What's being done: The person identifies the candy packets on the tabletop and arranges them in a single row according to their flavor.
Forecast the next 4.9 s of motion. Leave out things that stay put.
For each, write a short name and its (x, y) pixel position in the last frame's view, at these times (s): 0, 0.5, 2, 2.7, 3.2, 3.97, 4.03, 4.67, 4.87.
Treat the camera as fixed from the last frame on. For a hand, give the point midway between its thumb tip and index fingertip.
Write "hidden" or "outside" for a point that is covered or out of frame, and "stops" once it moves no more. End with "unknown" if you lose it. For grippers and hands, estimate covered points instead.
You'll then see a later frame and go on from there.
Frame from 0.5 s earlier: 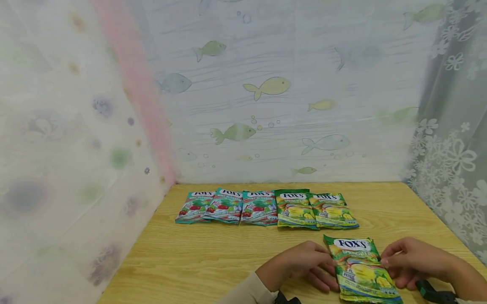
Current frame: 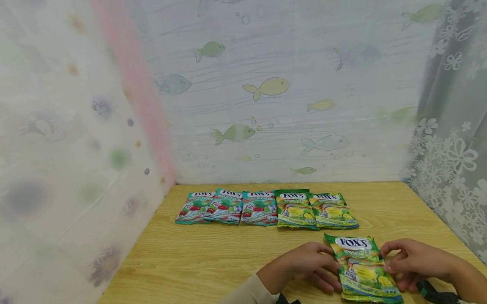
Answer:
green and yellow Fox's candy packet: (362, 269) (365, 257) (363, 202) (370, 195) (371, 201) (369, 207) stops
left hand: (337, 260) (340, 250) (342, 208) (350, 201) (353, 205) (353, 210) (353, 210) (357, 214) (359, 214)

